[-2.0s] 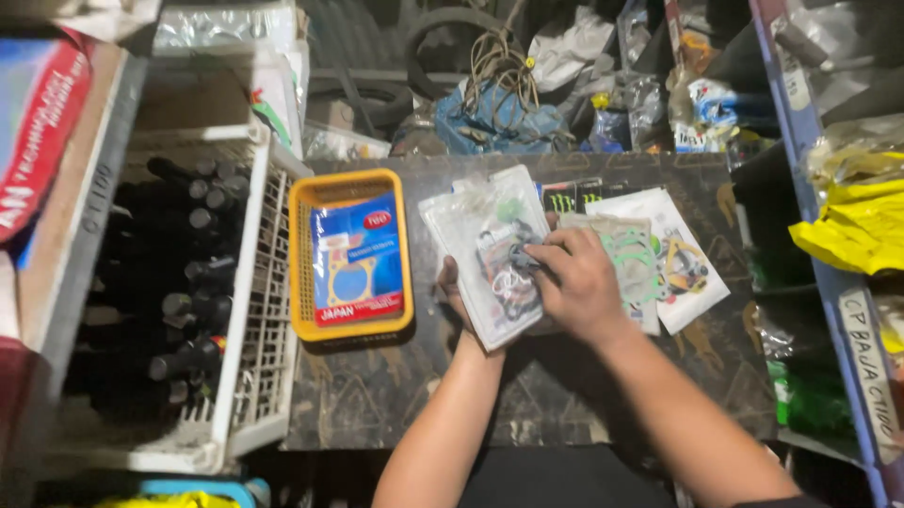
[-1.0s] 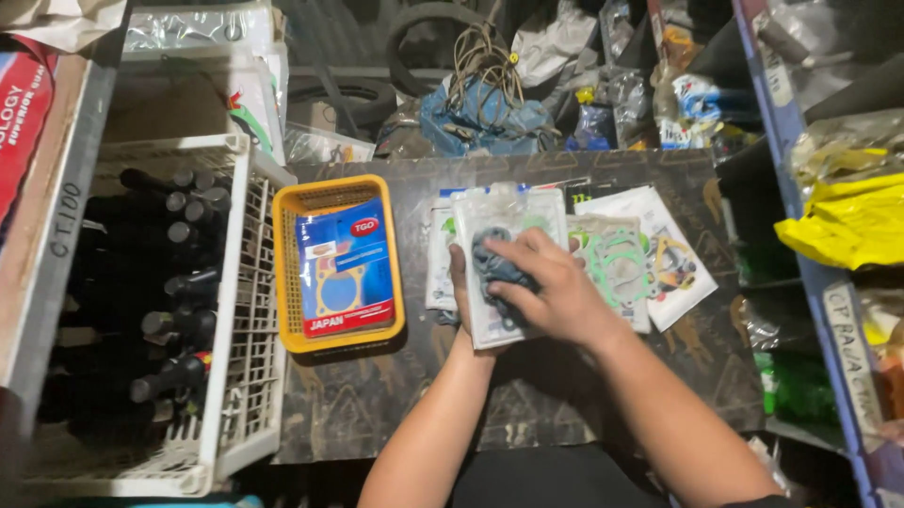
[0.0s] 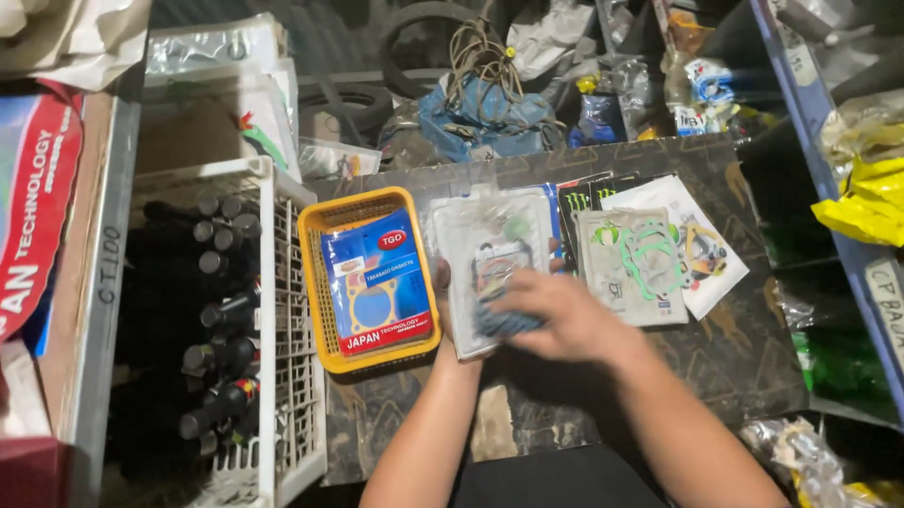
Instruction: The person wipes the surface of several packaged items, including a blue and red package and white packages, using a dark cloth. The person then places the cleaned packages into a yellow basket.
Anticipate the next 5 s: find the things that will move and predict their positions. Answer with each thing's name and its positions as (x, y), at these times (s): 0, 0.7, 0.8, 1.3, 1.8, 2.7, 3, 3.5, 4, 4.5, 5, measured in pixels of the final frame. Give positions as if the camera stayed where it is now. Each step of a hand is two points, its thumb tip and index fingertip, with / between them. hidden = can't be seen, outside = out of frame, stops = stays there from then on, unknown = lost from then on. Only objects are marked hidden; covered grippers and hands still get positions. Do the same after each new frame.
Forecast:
dark blue-grey cloth: (506, 316) (575, 309) (603, 259) (543, 313) (571, 278) (576, 309) (566, 290) (544, 326) (585, 313) (594, 270) (556, 324)
white gasket kit package with clear front and green logo: (493, 272) (543, 286) (551, 292) (539, 288) (526, 300) (575, 310) (562, 311) (497, 293) (525, 290) (569, 295) (550, 296)
left hand: (455, 255)/(509, 237) (484, 273)/(544, 260) (502, 267)/(573, 243) (492, 276)/(552, 253) (469, 288)/(542, 273) (534, 312)/(585, 290) (522, 307)/(562, 293) (443, 287)/(506, 254) (478, 288)/(542, 233) (516, 277)/(576, 260) (508, 267)/(564, 265)
right hand: (501, 337)/(493, 314) (572, 326)/(570, 300) (584, 272)/(596, 251) (533, 338)/(530, 311) (561, 300)/(566, 270) (553, 325)/(559, 300) (549, 307)/(553, 284) (539, 343)/(540, 325) (568, 327)/(570, 303) (585, 283)/(594, 264) (550, 341)/(541, 324)

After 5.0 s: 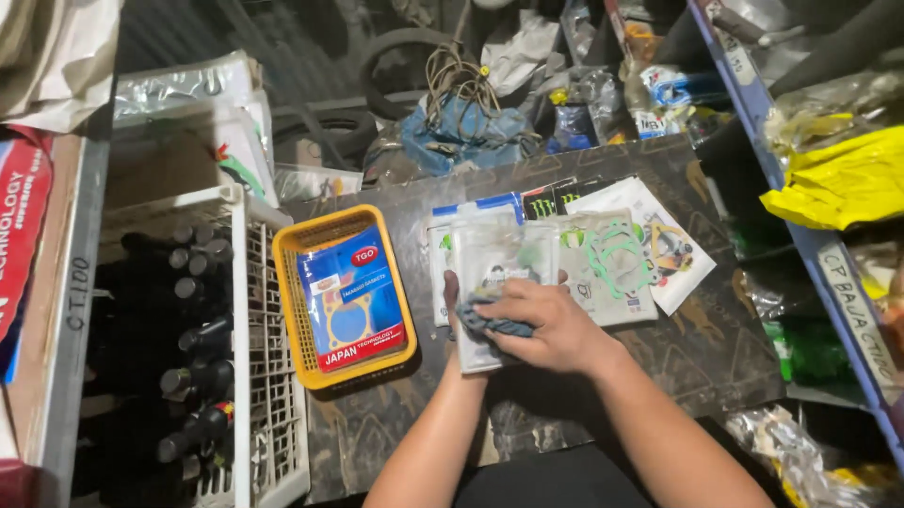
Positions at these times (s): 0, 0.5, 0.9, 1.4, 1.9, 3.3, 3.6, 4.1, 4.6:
dark blue-grey cloth: (496, 317) (536, 304) (577, 281) (532, 289) (507, 327) (498, 304) (489, 317) (519, 260) (507, 298)
white gasket kit package with clear front and green logo: (504, 292) (517, 280) (543, 283) (530, 282) (499, 278) (484, 279) (480, 277) (489, 288) (506, 287)
left hand: (462, 266)/(517, 261) (463, 231)/(535, 231) (510, 267)/(560, 250) (485, 267)/(524, 258) (444, 264)/(503, 227) (409, 262)/(482, 252) (411, 249)/(494, 228) (432, 268)/(507, 246) (446, 269)/(507, 258)
right hand: (491, 335)/(480, 318) (519, 305)/(518, 293) (558, 287)/(560, 275) (506, 290)/(517, 284) (498, 335)/(501, 316) (480, 316)/(480, 296) (483, 328)/(479, 310) (516, 271)/(510, 253) (497, 307)/(488, 290)

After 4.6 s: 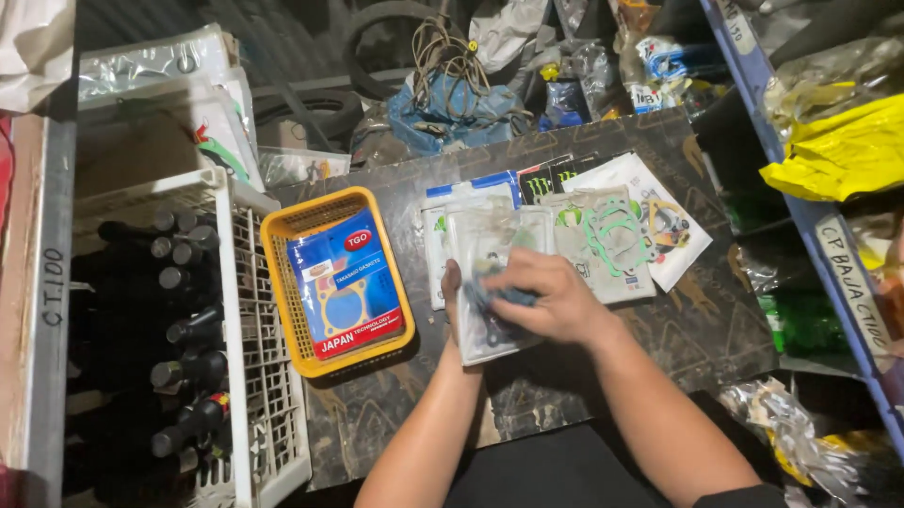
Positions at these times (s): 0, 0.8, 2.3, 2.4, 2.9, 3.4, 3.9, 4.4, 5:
dark blue-grey cloth: (501, 295) (513, 320) (556, 263) (531, 266) (377, 294) (454, 261) (538, 264) (535, 264) (512, 265)
white gasket kit package with clear front and green logo: (503, 284) (496, 287) (498, 254) (481, 252) (356, 273) (349, 278) stops
left hand: (442, 267)/(502, 255) (425, 257)/(512, 237) (446, 263)/(419, 228) (423, 279)/(390, 239) (336, 309)/(296, 284) (424, 290)/(401, 256) (495, 276)/(454, 252) (495, 275)/(445, 249) (488, 277)/(454, 251)
right hand: (492, 304)/(483, 288) (517, 330)/(511, 312) (527, 254)/(528, 241) (499, 253)/(501, 243) (345, 285)/(373, 280) (430, 265)/(450, 260) (520, 271)/(534, 252) (520, 273)/(530, 251) (502, 274)/(509, 250)

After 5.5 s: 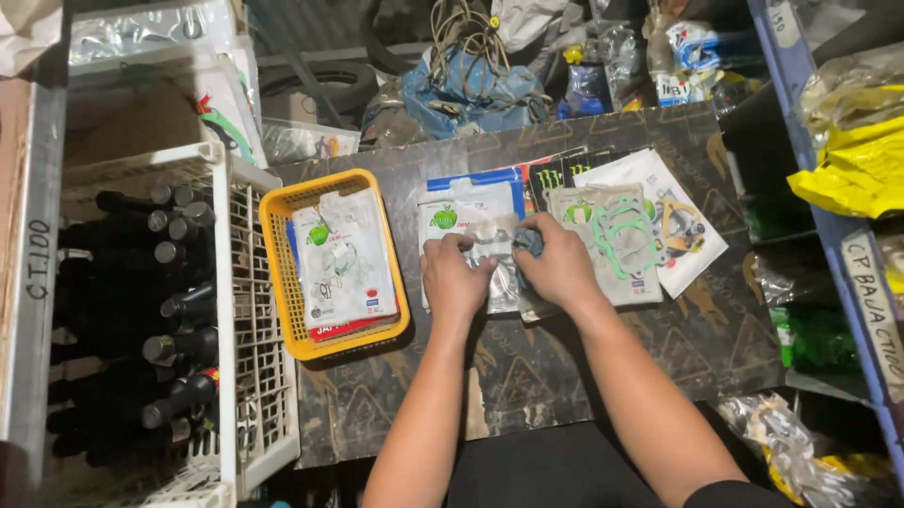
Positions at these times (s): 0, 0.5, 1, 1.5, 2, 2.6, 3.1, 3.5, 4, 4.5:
dark blue-grey cloth: (527, 244) (595, 271) (588, 234) (493, 255) (527, 251) (553, 237) (505, 250) (499, 240) (548, 263) (523, 231)
small clear packet with dark gasket: (494, 261) (543, 263) (525, 242) (499, 239) (519, 239) (545, 263) (493, 261) (506, 263) (521, 236) (530, 272)
left hand: (495, 264)/(467, 247) (539, 258)/(505, 235) (509, 253)/(502, 231) (474, 239)/(498, 225) (476, 214)/(532, 204) (505, 227)/(558, 221) (443, 218)/(505, 216) (454, 221)/(501, 219) (466, 217)/(519, 206) (484, 222)/(521, 210)
right hand: (519, 255)/(521, 229) (582, 252)/(577, 226) (578, 220)/(579, 198) (491, 270)/(484, 220) (521, 268)/(519, 232) (553, 248)/(549, 217) (517, 264)/(510, 239) (499, 256)/(496, 224) (560, 289)/(531, 254) (529, 241)/(519, 218)

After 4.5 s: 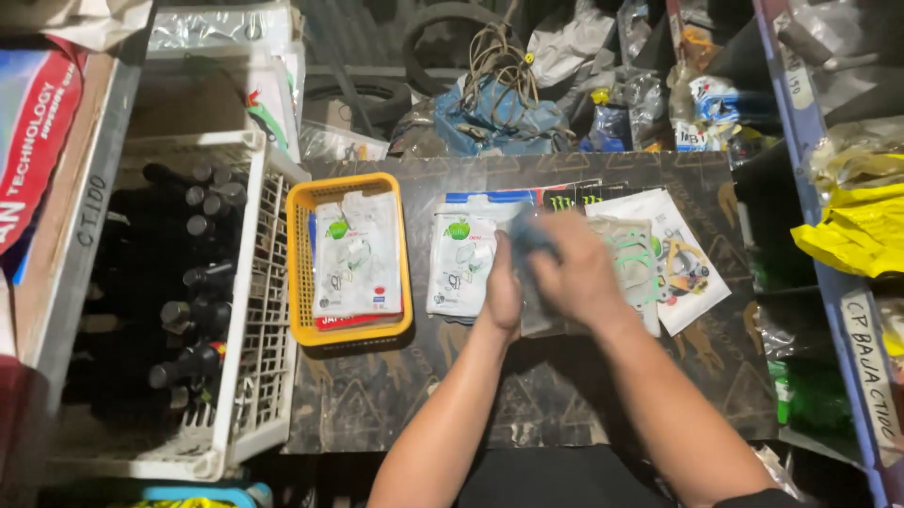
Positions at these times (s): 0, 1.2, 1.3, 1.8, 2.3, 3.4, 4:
dark blue-grey cloth: (530, 240) (550, 241) (545, 267) (543, 240) (505, 256) (540, 262) (507, 274)
small clear packet with dark gasket: (534, 285) (548, 244) (536, 236) (550, 257) (488, 254) (533, 251) (500, 250)
left hand: (495, 227)/(532, 222) (515, 221)/(550, 223) (489, 210)/(545, 214) (504, 225)/(546, 226) (442, 212)/(505, 217) (487, 215)/(546, 222) (449, 214)/(505, 226)
right hand: (535, 250)/(527, 227) (554, 263)/(559, 232) (550, 293)/(546, 260) (548, 263)/(552, 229) (514, 274)/(524, 247) (542, 284)/(535, 254) (508, 294)/(502, 263)

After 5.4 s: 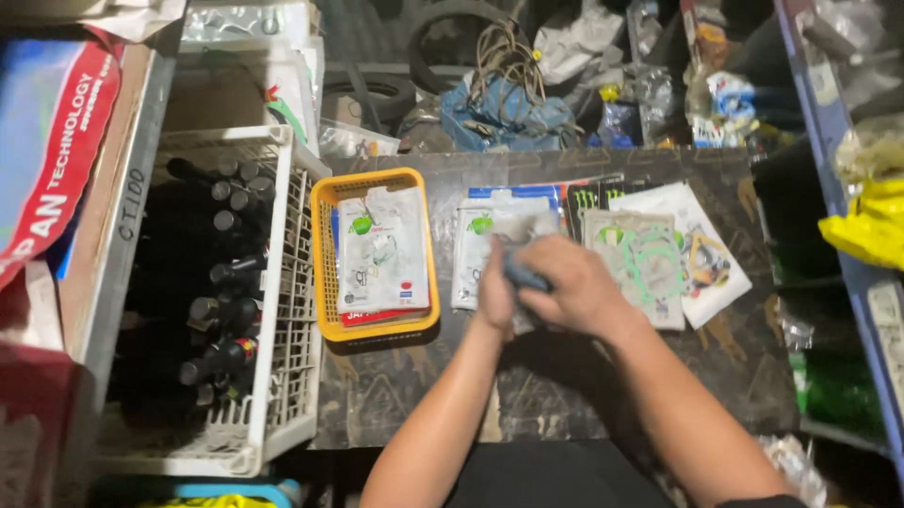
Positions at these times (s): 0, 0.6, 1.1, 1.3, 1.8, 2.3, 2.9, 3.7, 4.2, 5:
dark blue-grey cloth: (523, 271) (504, 259) (557, 257) (554, 270) (513, 276) (572, 259) (568, 314) (547, 269) (602, 279) (550, 262)
small clear packet with dark gasket: (524, 261) (504, 253) (548, 271) (544, 269) (507, 259) (535, 253) (547, 272) (535, 305) (593, 268) (548, 236)
left hand: (491, 224)/(535, 228) (471, 214)/(510, 215) (494, 242)/(530, 235) (500, 240)/(539, 234) (474, 231)/(493, 233) (525, 236)/(510, 214) (497, 257)/(569, 228) (485, 249)/(551, 252) (542, 228)/(607, 226) (494, 201)/(555, 209)
right hand: (511, 292)/(514, 262) (496, 283)/(494, 262) (561, 267)/(556, 239) (571, 281)/(561, 255) (508, 295)/(503, 274) (560, 250)/(561, 246) (571, 328)/(559, 303) (517, 314)/(513, 283) (609, 286)/(607, 256) (542, 276)/(539, 255)

